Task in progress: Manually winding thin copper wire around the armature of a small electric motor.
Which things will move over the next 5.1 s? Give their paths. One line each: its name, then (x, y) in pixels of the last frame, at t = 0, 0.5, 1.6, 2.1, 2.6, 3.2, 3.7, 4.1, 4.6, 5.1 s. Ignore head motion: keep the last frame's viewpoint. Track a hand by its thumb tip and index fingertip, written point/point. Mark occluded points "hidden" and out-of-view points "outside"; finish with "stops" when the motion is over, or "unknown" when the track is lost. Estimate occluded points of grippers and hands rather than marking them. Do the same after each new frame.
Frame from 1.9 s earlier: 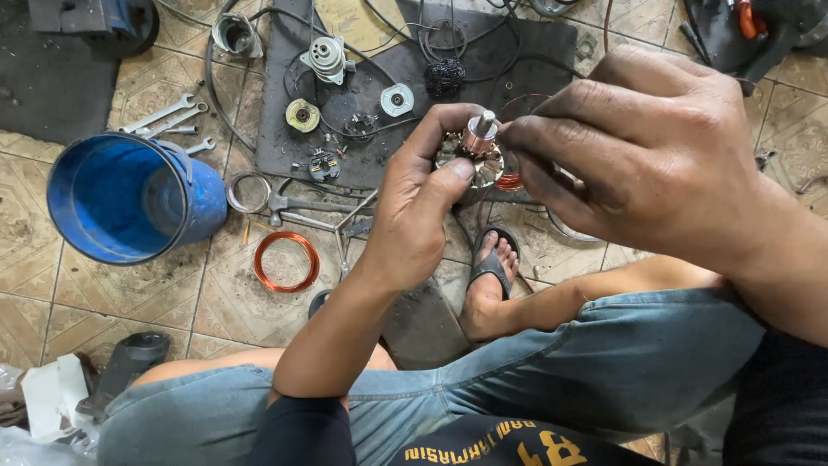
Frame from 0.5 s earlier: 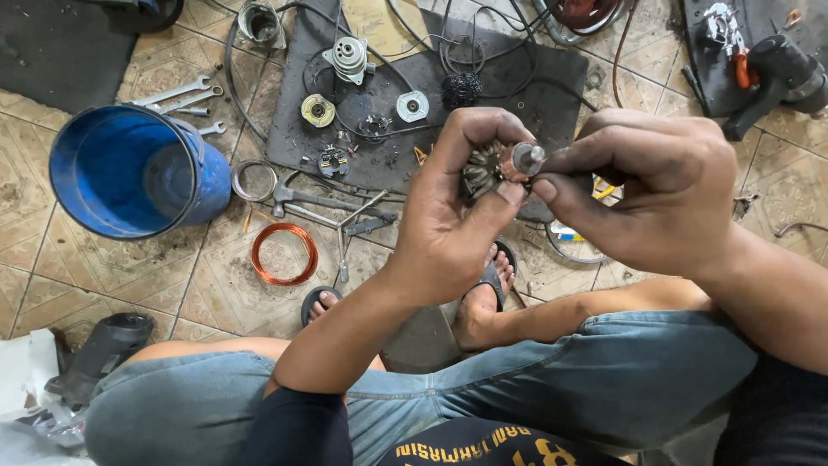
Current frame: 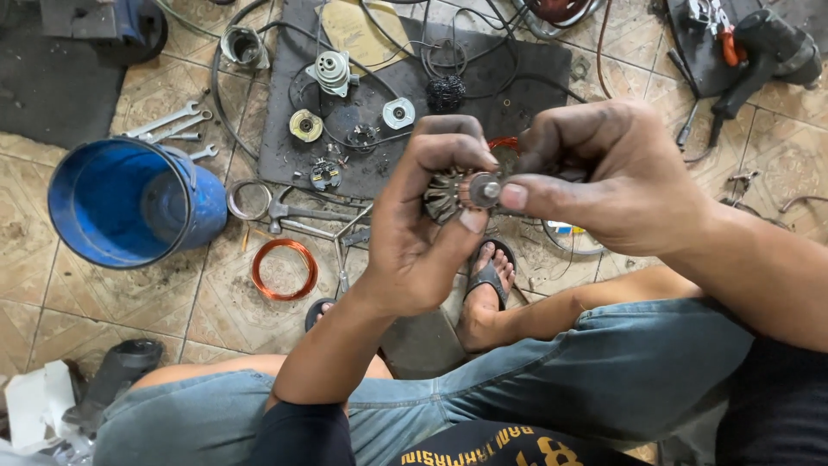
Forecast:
slotted steel motor armature with copper commutator: (461, 193) (460, 191) (458, 193) (458, 200) (449, 195) (419, 165) (413, 171) (407, 159) (412, 155) (447, 167)
short strand of copper wire: hidden hidden (482, 195) (486, 193) (486, 189) (469, 160) (466, 171) (451, 172) (450, 183) hidden
left hand: (483, 217)/(488, 163) (482, 211)/(486, 163) (486, 211)/(487, 170) (497, 243)/(474, 170) (486, 240)/(464, 167) (436, 219)/(436, 126) (428, 226)/(430, 140) (419, 209)/(421, 121) (437, 198)/(419, 115) (456, 222)/(433, 128)
right hand: (511, 201)/(535, 198) (500, 200)/(521, 198) (492, 203)/(511, 208) (506, 202)/(539, 197) (520, 186)/(546, 189) (510, 172)/(514, 163) (504, 188)/(513, 183) (486, 196)/(474, 181) (468, 196)/(467, 185) (494, 191)/(491, 161)

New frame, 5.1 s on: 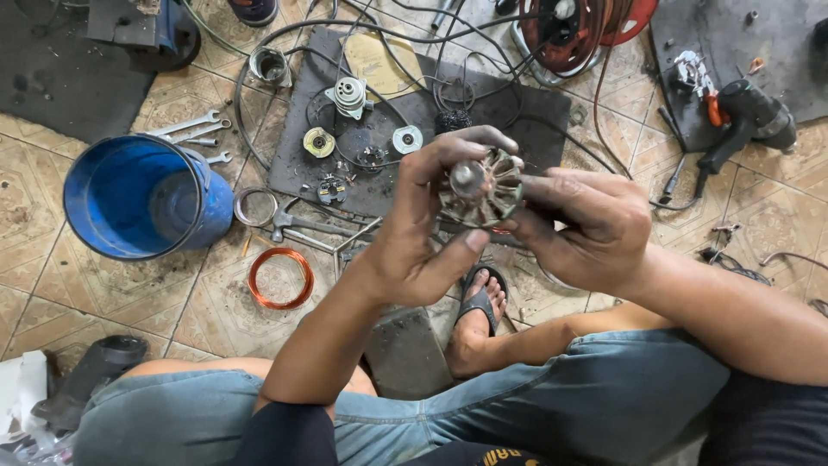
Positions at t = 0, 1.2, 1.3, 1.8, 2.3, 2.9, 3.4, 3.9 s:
slotted steel motor armature with copper commutator: (480, 185) (463, 171) (459, 168) (478, 180) (480, 182) (474, 179) (476, 197) (468, 202)
short strand of copper wire: hidden (488, 193) (489, 196) (509, 188) (487, 166) (480, 166) (490, 186) (494, 198)
left hand: (479, 236)/(475, 149) (476, 199)/(464, 131) (475, 195)/(462, 126) (472, 224)/(497, 140) (463, 175)/(489, 153) (459, 169)/(485, 148) (459, 198)/(501, 169) (446, 215)/(491, 181)
right hand: (512, 215)/(513, 187) (507, 210)/(500, 194) (510, 213)/(506, 203) (523, 200)/(526, 188) (503, 167)/(502, 155) (494, 167)/(495, 159) (502, 189)/(522, 187) (509, 205)/(546, 206)

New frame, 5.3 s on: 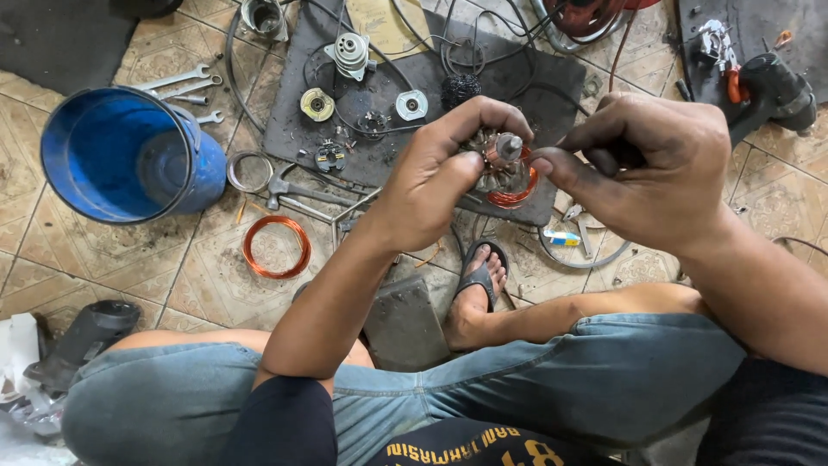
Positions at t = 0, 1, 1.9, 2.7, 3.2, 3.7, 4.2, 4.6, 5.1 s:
slotted steel motor armature with copper commutator: (499, 160) (485, 120) (495, 125) (492, 154) (490, 172) (478, 164) (372, 159) (213, 185) (271, 191)
short strand of copper wire: (528, 157) (471, 198) (484, 191) (528, 151) (526, 169) (515, 160) hidden hidden hidden
left hand: (471, 172)/(523, 138) (452, 131)/(491, 79) (467, 142)/(497, 86) (462, 166)/(514, 117) (467, 194)/(517, 155) (452, 180)/(506, 142) (385, 126)/(378, 131) (205, 161)/(198, 163) (236, 147)/(291, 151)
right hand: (542, 160)/(577, 159) (487, 225)/(491, 214) (508, 206)/(515, 197) (539, 155)/(561, 144) (537, 179)/(558, 164) (532, 164)/(563, 168) (434, 140)/(419, 126) (310, 206)/(308, 178) (382, 273)/(376, 255)

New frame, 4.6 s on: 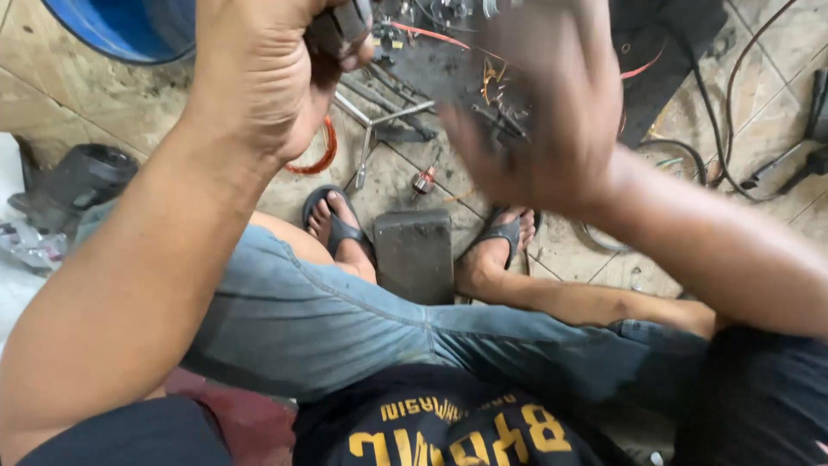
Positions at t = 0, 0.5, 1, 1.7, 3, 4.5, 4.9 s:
slotted steel motor armature with copper commutator: (342, 22) (423, 52) (382, 27) (412, 73) (404, 77) (423, 36) (445, 80)
armature fully wound with red copper: (424, 181) (427, 190) (413, 172) (514, 85) (483, 107) (478, 213) (478, 213)
left hand: outside outside/(458, 5) outside outside (268, 6)/(454, 2) (389, 77)/outside (408, 105)/(488, 9)
right hand: (448, 93)/(479, 49) (425, 201)/(423, 180) (428, 198)/(402, 187) (511, 152)/(521, 33) (462, 161)/(535, 72) (502, 55)/outside (486, 77)/(523, 49)

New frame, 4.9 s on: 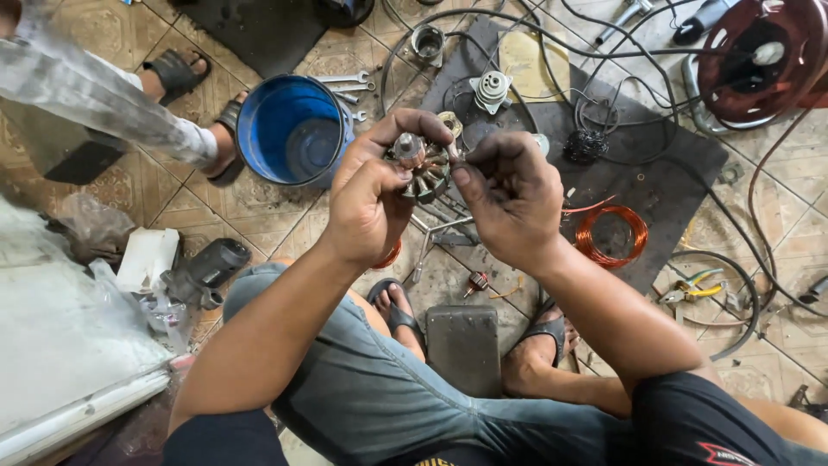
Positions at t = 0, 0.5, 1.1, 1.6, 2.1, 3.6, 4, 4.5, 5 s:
slotted steel motor armature with copper commutator: (419, 168) (451, 141) (461, 116) (456, 119) (461, 136) (476, 232) (472, 245) (602, 108) (724, 52)
short strand of copper wire: (452, 158) (462, 155) (474, 151) (467, 155) hidden (495, 231) (504, 239) (627, 110) (712, 110)
left hand: (399, 181)/(440, 134) (438, 159)/(451, 114) (436, 126)/(440, 106) (445, 140)/(443, 99) (464, 163)/(449, 115) (452, 235)/(500, 209) (480, 285)/(493, 238) (597, 159)/(621, 68) (672, 52)/(748, 8)
right hand: (459, 172)/(479, 156) (483, 161)/(475, 161) (489, 167)/(479, 157) (484, 174)/(474, 156) (492, 179)/(492, 171) (513, 235)/(550, 235) (526, 237)/(556, 236) (640, 139)/(649, 114) (714, 153)/(718, 115)

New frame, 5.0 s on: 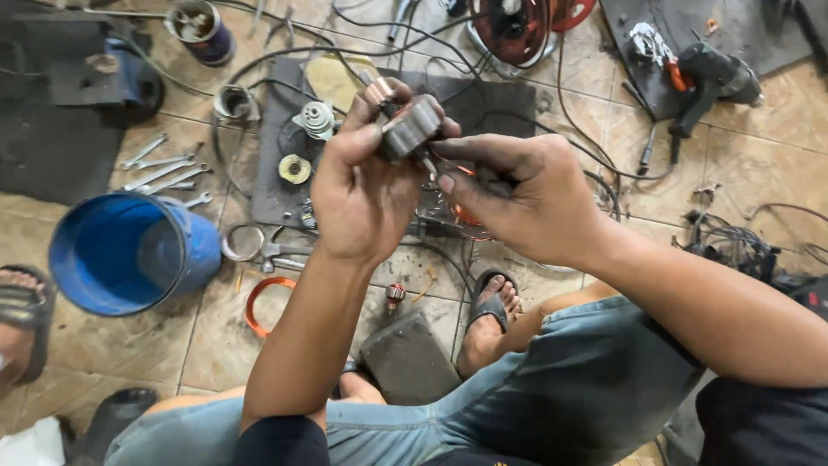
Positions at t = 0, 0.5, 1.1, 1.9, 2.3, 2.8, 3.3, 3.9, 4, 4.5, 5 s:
slotted steel motor armature with copper commutator: (408, 126) (424, 138) (452, 161) (483, 188) (485, 195) (487, 185) (476, 193) (483, 231) (486, 234) (482, 235) (453, 215)
short strand of copper wire: (436, 157) (449, 170) (488, 195) (523, 203) (515, 163) (512, 174) (509, 186) (520, 236) (522, 236) (516, 237) (486, 213)
left hand: (373, 137)/(402, 93) (427, 148)/(411, 112) (463, 187)/(445, 127) (479, 232)/(492, 162) (463, 196)/(496, 159) (468, 176)/(498, 176) (505, 216)/(492, 167) (521, 247)/(512, 208) (523, 250)/(517, 211) (522, 259)/(512, 224) (493, 240)/(473, 201)
right hand: (455, 187)/(442, 158) (483, 182)/(503, 197) (517, 191)/(542, 200) (518, 205)/(558, 199) (501, 172)/(547, 165) (500, 160)/(535, 158) (492, 194)/(539, 190) (535, 232)/(602, 226) (538, 234)/(606, 228) (534, 234)/(596, 223) (516, 213)/(532, 196)

